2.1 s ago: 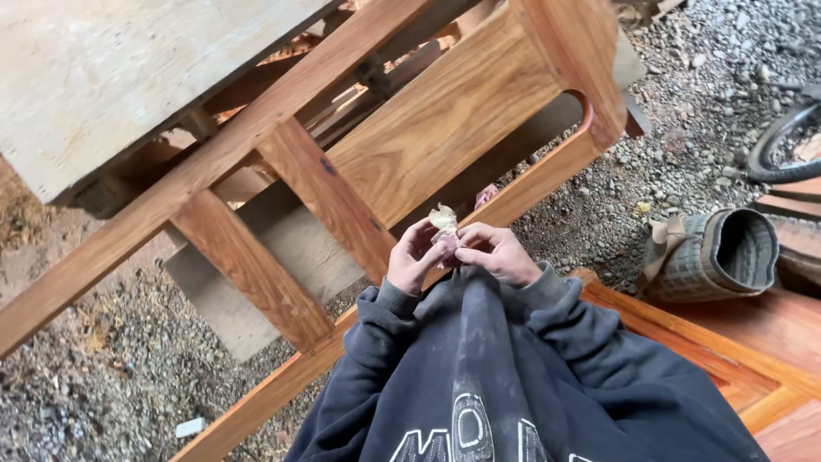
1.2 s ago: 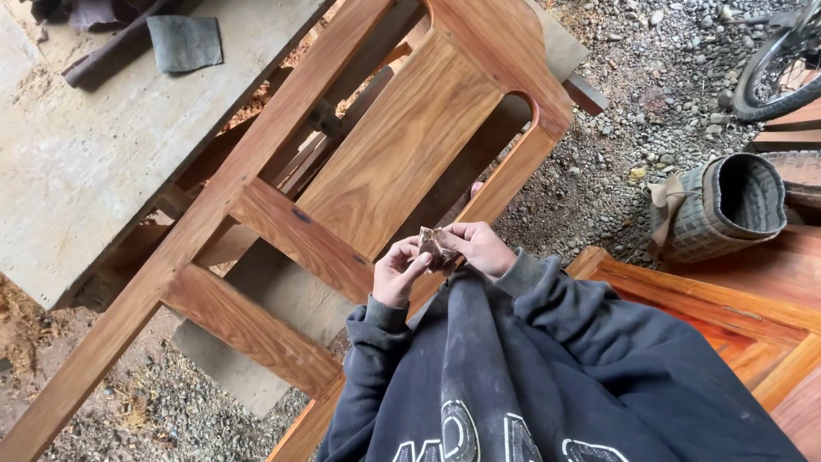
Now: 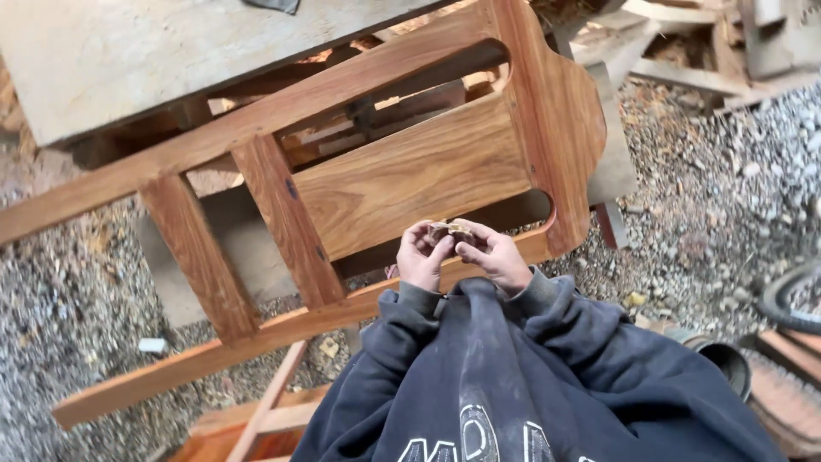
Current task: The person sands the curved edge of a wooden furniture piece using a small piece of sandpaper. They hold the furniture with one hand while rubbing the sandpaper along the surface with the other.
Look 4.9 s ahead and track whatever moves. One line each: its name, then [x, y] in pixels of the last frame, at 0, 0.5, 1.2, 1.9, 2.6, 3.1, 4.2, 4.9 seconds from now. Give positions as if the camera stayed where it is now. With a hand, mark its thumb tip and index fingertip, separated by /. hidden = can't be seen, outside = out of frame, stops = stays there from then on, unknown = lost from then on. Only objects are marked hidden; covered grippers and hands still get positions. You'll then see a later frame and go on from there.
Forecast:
small folded piece of sandpaper: [449, 231] [545, 159] [549, 141] [559, 161] [563, 93] [572, 150] [571, 89] [579, 119]
left hand: [450, 237]/[431, 225] [469, 179]/[451, 171] [490, 131]/[460, 101] [490, 127]/[459, 103] [492, 126]/[461, 103] [433, 240]/[427, 257] [462, 242]/[434, 251] [462, 244]/[432, 252]
right hand: [453, 246]/[454, 224] [543, 168]/[549, 157] [546, 165]/[545, 147] [570, 183]/[559, 167] [581, 115]/[566, 90] [581, 174]/[569, 156] [572, 109]/[567, 88] [583, 139]/[578, 119]

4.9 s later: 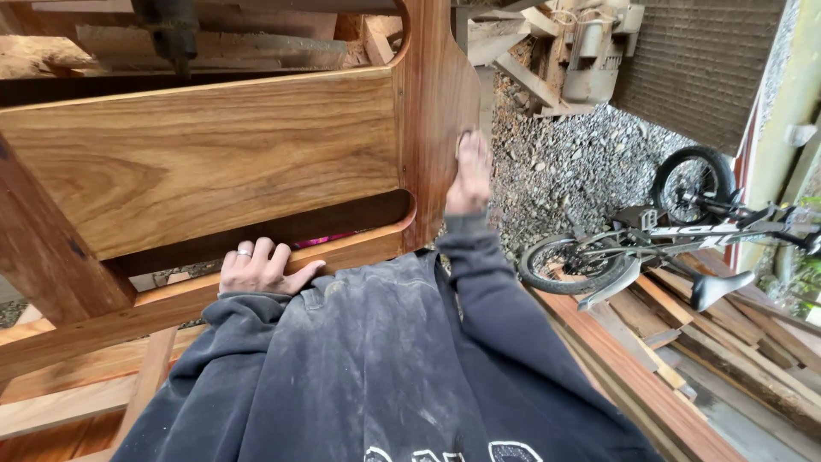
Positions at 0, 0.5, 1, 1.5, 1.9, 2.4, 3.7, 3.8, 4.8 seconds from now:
small folded piece of sandpaper: [464, 137] [469, 123] [470, 56] [452, 59] [447, 162] [449, 114] [445, 120] [444, 162] [444, 137]
right hand: [462, 160]/[463, 137] [465, 147]/[469, 121] [472, 83]/[474, 54] [466, 102]/[453, 61] [453, 192]/[445, 169] [457, 147]/[453, 112] [457, 153]/[445, 119] [450, 189]/[438, 163] [452, 161]/[439, 134]

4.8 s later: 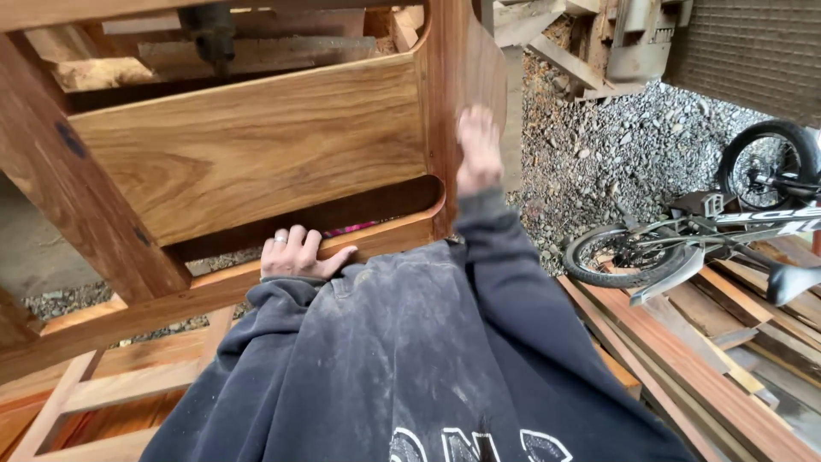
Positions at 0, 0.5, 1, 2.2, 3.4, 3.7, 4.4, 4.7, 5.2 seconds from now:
small folded piece of sandpaper: [468, 114] [466, 165] [469, 93] [492, 48] [459, 166] [469, 201] [470, 207] [472, 137] [459, 153]
right hand: [477, 139]/[463, 111] [470, 191]/[460, 170] [488, 125]/[461, 91] [493, 75]/[487, 46] [469, 191]/[453, 170] [474, 228]/[455, 206] [472, 231]/[461, 212] [472, 163]/[466, 144] [464, 177]/[451, 157]

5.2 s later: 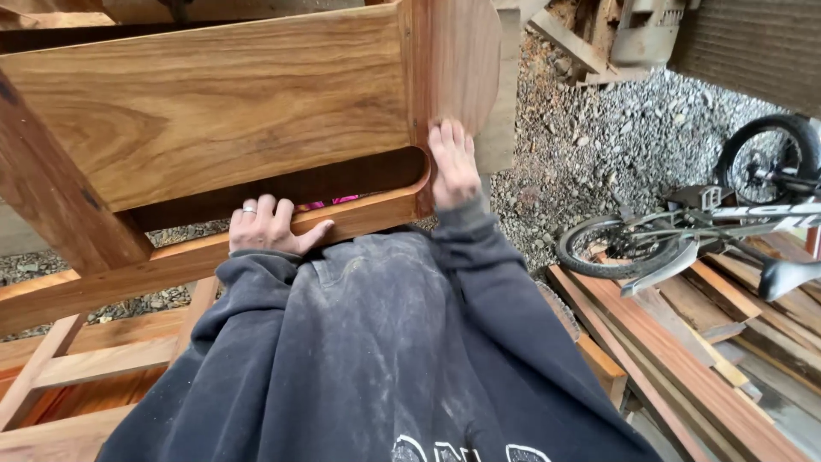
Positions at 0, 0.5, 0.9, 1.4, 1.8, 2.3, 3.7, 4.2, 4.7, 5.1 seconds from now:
small folded piece of sandpaper: [441, 126] [435, 172] [428, 199] [429, 192] [427, 211] [428, 203] hidden hidden hidden [433, 201]
left hand: [330, 217]/[285, 219] [330, 219]/[284, 219] [330, 218]/[285, 218] [331, 216]/[287, 219] [330, 220]/[285, 220] [332, 216]/[287, 215] [300, 232]/[269, 205] [308, 236]/[277, 212] [307, 231]/[273, 215] [307, 217]/[267, 219]
right hand: [446, 153]/[433, 130] [444, 196]/[426, 176] [440, 226]/[421, 206] [440, 221]/[420, 197] [442, 240]/[424, 219] [438, 230]/[420, 207] unknown

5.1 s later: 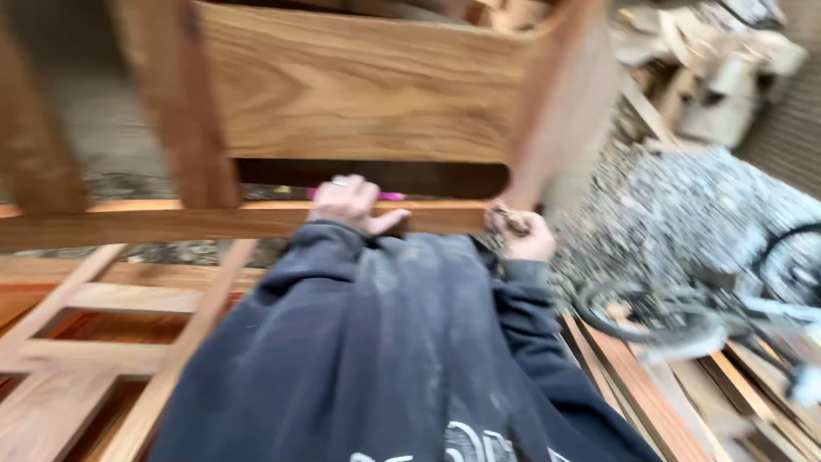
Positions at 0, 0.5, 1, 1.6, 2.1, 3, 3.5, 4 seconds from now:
right hand: [494, 215]/[511, 211] [485, 223]/[501, 223] [494, 217]/[506, 224] [503, 206]/[508, 217] [500, 200]/[513, 209] [508, 203]/[519, 216] [502, 213]/[511, 225] [514, 195]/[518, 211]

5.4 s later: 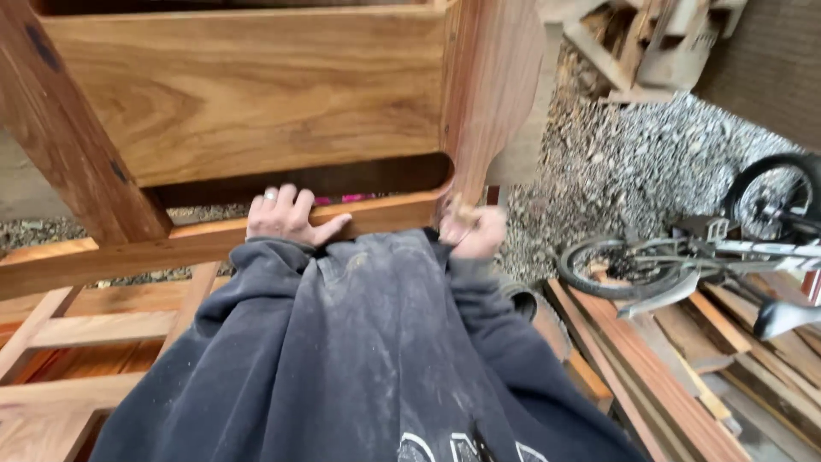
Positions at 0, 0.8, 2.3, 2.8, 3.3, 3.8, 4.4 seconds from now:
small folded piece of sandpaper: [457, 217] [448, 222] [463, 228] [472, 203] [524, 159] [463, 187] [460, 181]
right hand: [452, 206]/[465, 222] [442, 207]/[457, 223] [461, 204]/[470, 219] [474, 190]/[477, 205] [503, 159]/[513, 170] [461, 175]/[473, 185] [458, 163]/[470, 175]

